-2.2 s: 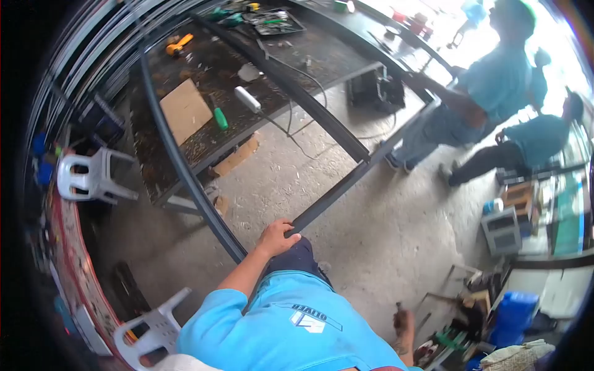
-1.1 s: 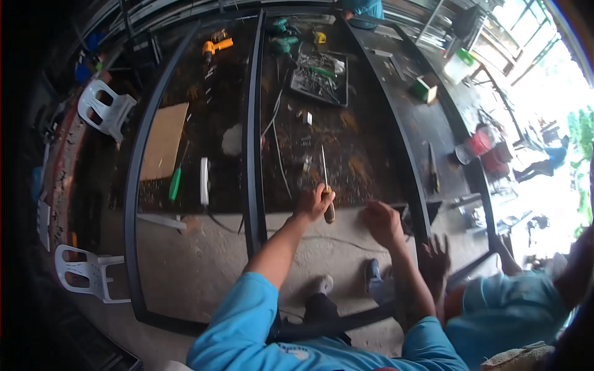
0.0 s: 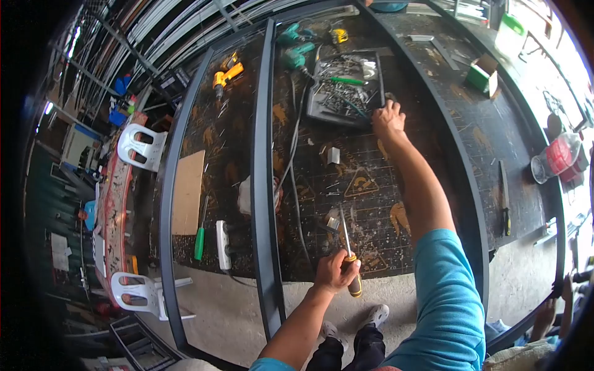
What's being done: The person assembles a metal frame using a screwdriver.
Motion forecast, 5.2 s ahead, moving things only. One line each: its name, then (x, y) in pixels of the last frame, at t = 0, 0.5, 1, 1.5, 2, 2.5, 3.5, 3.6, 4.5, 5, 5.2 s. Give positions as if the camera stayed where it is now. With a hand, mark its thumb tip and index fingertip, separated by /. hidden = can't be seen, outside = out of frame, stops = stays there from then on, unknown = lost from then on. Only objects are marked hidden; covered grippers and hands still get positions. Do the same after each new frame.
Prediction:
screwdriver with yellow and brown handle: (350, 256) (349, 255) (346, 259) outside outside outside outside outside outside stops
left hand: (359, 260)/(351, 259) (360, 262)/(352, 260) (351, 266)/(350, 266) outside outside outside outside outside outside stops
right hand: (376, 117)/(379, 114) (400, 183)/(405, 187) (425, 279)/(418, 282) outside outside outside outside outside outside outside outside

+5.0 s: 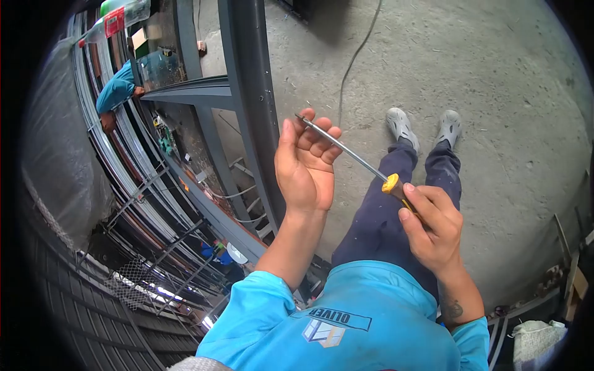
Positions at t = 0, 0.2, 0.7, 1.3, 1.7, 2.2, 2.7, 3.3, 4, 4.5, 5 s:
screwdriver with yellow and brown handle: (385, 179) (388, 182) (391, 183) (385, 172) (384, 177) (387, 183) (384, 178) (380, 166) (375, 151) stops
small dark screw: (299, 117) (301, 126) (297, 121) (293, 116) (293, 119) (291, 115) (289, 112) (284, 105) (277, 98) stops
left hand: (280, 125)/(308, 113) (286, 129)/(309, 123) (299, 125)/(315, 121) (277, 119)/(296, 114) (278, 120)/(297, 118) (284, 122)/(301, 120) (266, 129)/(294, 113) (206, 97)/(249, 86) (223, 104)/(246, 95) (222, 106)/(244, 95) (216, 121)/(247, 101)
right hand: (405, 212)/(407, 189) (410, 213)/(412, 191) (412, 215)/(415, 187) (409, 202)/(409, 176) (406, 208)/(409, 187) (411, 214)/(408, 201) (401, 212)/(407, 189) unknown

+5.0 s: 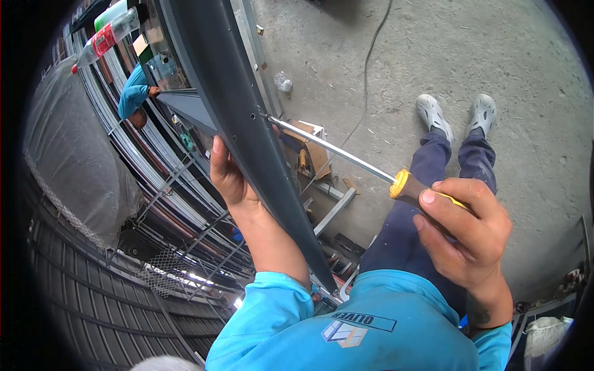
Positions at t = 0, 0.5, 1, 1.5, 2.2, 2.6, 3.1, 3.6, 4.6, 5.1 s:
screwdriver with yellow and brown handle: (394, 181) (390, 186) (396, 186) (398, 182) (396, 183) (395, 186) (391, 190) (381, 194) (369, 197) (365, 205)
small dark screw: (265, 116) (264, 125) (274, 122) (275, 112) (272, 117) (271, 124) (263, 129) (249, 136) (241, 146) (241, 153)
left hand: (206, 147)/(239, 116) (200, 142)/(238, 107) (201, 125)/(232, 105) (193, 133)/(238, 102) (193, 135)/(235, 109) (194, 140)/(237, 116) (198, 142)/(241, 122) (202, 139)/(239, 118) (200, 145)/(229, 119) (203, 144)/(235, 116)
right hand: (425, 216)/(427, 197) (421, 220)/(419, 202) (416, 223)/(413, 203) (415, 222)/(415, 198) (414, 220)/(415, 200) (413, 220)/(415, 201) (413, 221)/(412, 203) (409, 226)/(409, 208) (401, 225)/(399, 209) (405, 273)/(436, 224)

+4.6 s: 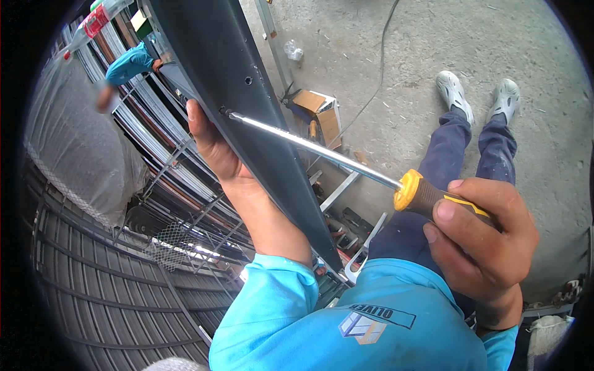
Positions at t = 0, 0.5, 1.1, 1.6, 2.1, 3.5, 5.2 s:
screwdriver with yellow and brown handle: (401, 187) (407, 209) (440, 195) (473, 199) (462, 210) (389, 283) (305, 350)
left hand: (184, 115)/(220, 81) (186, 113)/(225, 77) (189, 109)/(220, 82) (176, 128)/(190, 107) (170, 136)/(180, 118) (186, 111)/(245, 106) (186, 111)/(223, 126)
right hand: (437, 228)/(444, 211) (443, 301)/(531, 272) unknown

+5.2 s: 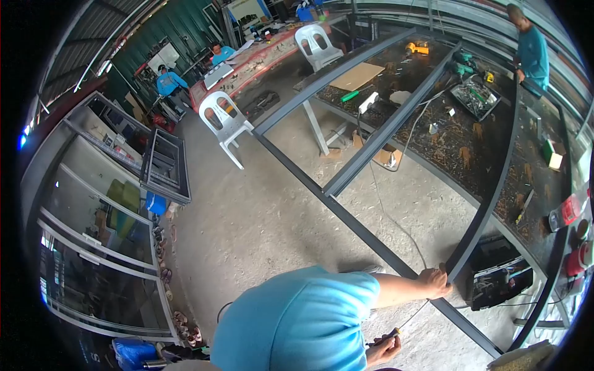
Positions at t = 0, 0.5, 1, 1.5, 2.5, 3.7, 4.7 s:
screwdriver with yellow and brown handle: (396, 330) (400, 336) (400, 337) (399, 335) (403, 334) (411, 335) (398, 328)
left hand: (452, 283)/(443, 268) (449, 294)/(436, 297) (451, 289)/(437, 282) stops
right hand: (397, 338)/(398, 330) (391, 345)/(398, 344) (393, 342)/(403, 337) (400, 343)/(400, 335) (398, 341)/(400, 337) (407, 343)/(411, 337) (394, 339)/(387, 332)

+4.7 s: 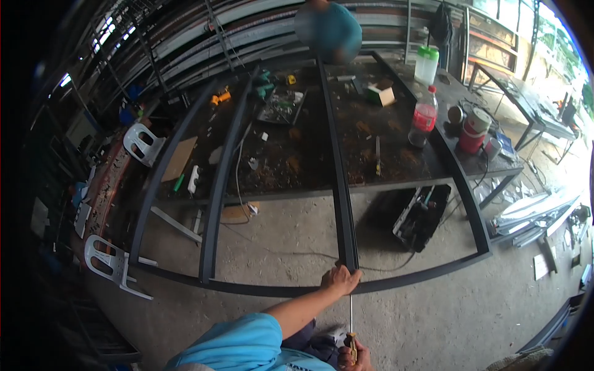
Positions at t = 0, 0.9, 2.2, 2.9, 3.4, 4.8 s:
screwdriver with yellow and brown handle: (351, 332) (355, 333) (351, 331) (356, 332) stops
right hand: (358, 341)/(345, 342) (353, 343)/(356, 334) (359, 340)/(350, 338) (362, 338)/(358, 333) (357, 348)/(368, 336) (354, 352)/(362, 337)

